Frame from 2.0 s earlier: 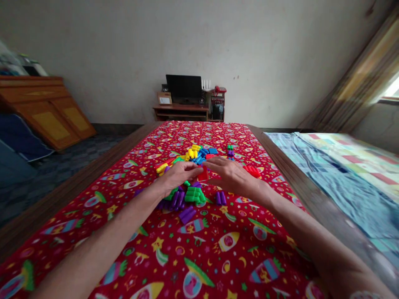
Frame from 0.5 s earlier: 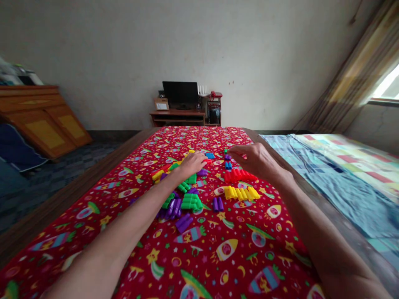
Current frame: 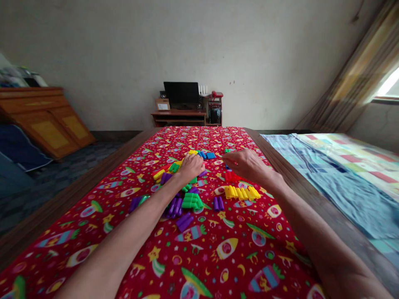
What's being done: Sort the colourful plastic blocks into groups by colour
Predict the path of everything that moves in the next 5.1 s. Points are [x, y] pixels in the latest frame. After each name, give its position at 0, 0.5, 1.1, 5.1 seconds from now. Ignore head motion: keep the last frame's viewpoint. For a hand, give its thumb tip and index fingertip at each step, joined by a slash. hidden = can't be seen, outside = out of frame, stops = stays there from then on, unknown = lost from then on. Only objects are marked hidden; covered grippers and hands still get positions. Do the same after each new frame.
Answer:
red plastic block: [199, 164] [195, 165] [242, 154] hidden
left hand: [202, 164]/[202, 166] [201, 166]/[200, 167] [211, 163]/[211, 168] unknown
right hand: [228, 159]/[228, 165] [225, 162]/[225, 168] [242, 160]/[235, 158] [243, 159]/[236, 159]

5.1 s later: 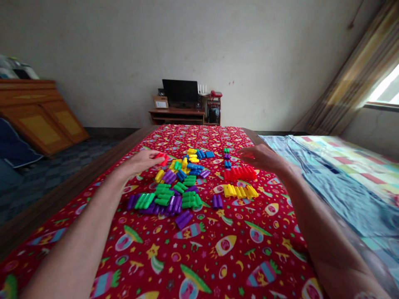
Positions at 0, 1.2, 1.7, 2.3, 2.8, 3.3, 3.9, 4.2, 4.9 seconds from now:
red plastic block: hidden [247, 162] [246, 168] [243, 167] [244, 169] hidden hidden hidden hidden
yellow plastic block: hidden hidden hidden [171, 163] [173, 156] [217, 166] [209, 176] [206, 179] [265, 188]
right hand: [242, 158]/[235, 158] [249, 166]/[241, 160] [251, 171]/[240, 164] [246, 170]/[236, 162] [242, 161]/[236, 156] [217, 172]/[210, 163] [228, 158]/[223, 161] [221, 167]/[212, 166] [265, 187]/[264, 190]

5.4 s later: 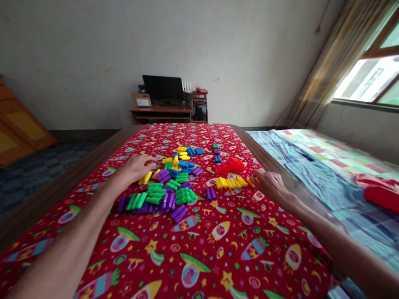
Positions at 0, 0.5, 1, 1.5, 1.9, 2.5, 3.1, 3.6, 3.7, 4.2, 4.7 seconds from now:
yellow plastic block: [145, 178] [146, 177] [166, 180] [196, 183] [208, 179] [227, 181] [223, 181] hidden hidden hidden hidden
yellow plastic block: hidden hidden [157, 173] [157, 173] [157, 173] [157, 173] [163, 168] [167, 165] [182, 170] [205, 184] [241, 175]
left hand: [154, 164]/[155, 162] [142, 187]/[142, 177] unknown
right hand: [253, 178]/[256, 181] [251, 176]/[250, 178] [245, 158]/[249, 165] [196, 192]/[189, 180] [208, 188]/[203, 179] [232, 186]/[225, 179] [223, 180]/[221, 180] unknown

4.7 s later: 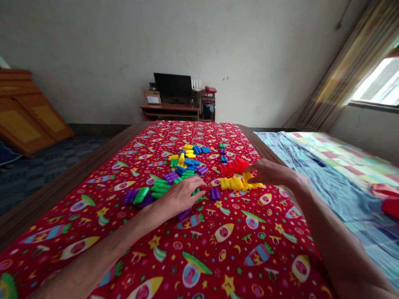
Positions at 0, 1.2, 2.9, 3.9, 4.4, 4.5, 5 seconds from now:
green plastic block: hidden [203, 189] [226, 145] stops
green plastic block: [189, 195] [189, 195] [189, 172] [235, 141] [232, 144] stops
left hand: [204, 191]/[206, 189] [203, 185]/[205, 177] [191, 172]/[194, 167] [192, 181]/[199, 181] [191, 190]/[201, 187] [191, 190]/[201, 186] [193, 190]/[199, 178]
right hand: [249, 181]/[244, 178] [207, 197]/[206, 189] [224, 137]/[222, 136] [236, 143]/[231, 139] unknown

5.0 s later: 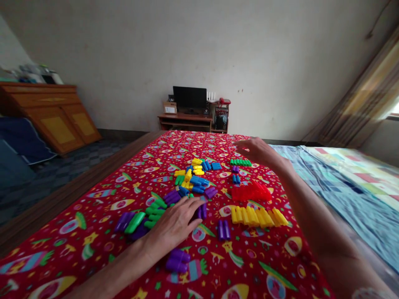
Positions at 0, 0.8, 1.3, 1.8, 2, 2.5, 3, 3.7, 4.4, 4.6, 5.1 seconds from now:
purple plastic block: [201, 210] [196, 202] [248, 168] [241, 169] stops
purple plastic block: [210, 192] [210, 192] [210, 192] [210, 192] [210, 192] [215, 188] [248, 168] [249, 169] stops
purple plastic block: [224, 229] [224, 229] [224, 229] [224, 229] [224, 229] [224, 229] [224, 229] [225, 233] [205, 199] [234, 165] [256, 169]
left hand: [198, 218]/[206, 203] [200, 195]/[197, 181] [205, 225]/[216, 223] [191, 211]/[201, 208] [190, 207]/[199, 201] [186, 197]/[191, 195] [182, 197]/[187, 193] [223, 244]/[230, 227] [205, 204]/[199, 184] [200, 201]/[200, 183] [193, 196]/[200, 193]
right hand: [240, 150]/[233, 151] [200, 205]/[190, 205] [253, 171]/[246, 165] [243, 167]/[240, 168] [230, 173]/[228, 175] [217, 191]/[214, 187] [252, 168]/[250, 171] [238, 167]/[234, 169] [212, 203]/[201, 198] [237, 170]/[231, 165] [257, 172]/[255, 171]

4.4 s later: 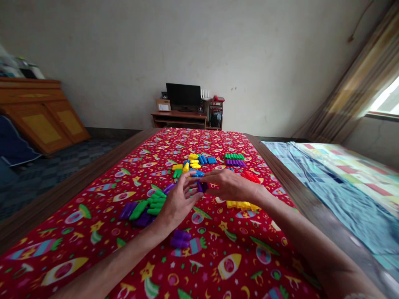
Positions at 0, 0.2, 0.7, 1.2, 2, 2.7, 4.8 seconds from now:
purple plastic block: [202, 186] [227, 156] [247, 162] stops
blue plastic block: hidden hidden [198, 174] [198, 174] [197, 171] [240, 155] [238, 170]
blue plastic block: hidden hidden [197, 181] [197, 181] [197, 181] [207, 174] [247, 169]
left hand: [202, 191]/[196, 174] [198, 188]/[197, 173] [191, 184]/[198, 183] [177, 186]/[181, 181] [194, 169]/[195, 169] [207, 172]/[208, 166] [210, 171]/[211, 172]
right hand: [208, 189]/[199, 186] [230, 161]/[225, 157] [249, 164]/[248, 164] [248, 157]/[245, 158] [220, 165]/[218, 169] [245, 154]/[240, 157] [251, 172]/[249, 172]

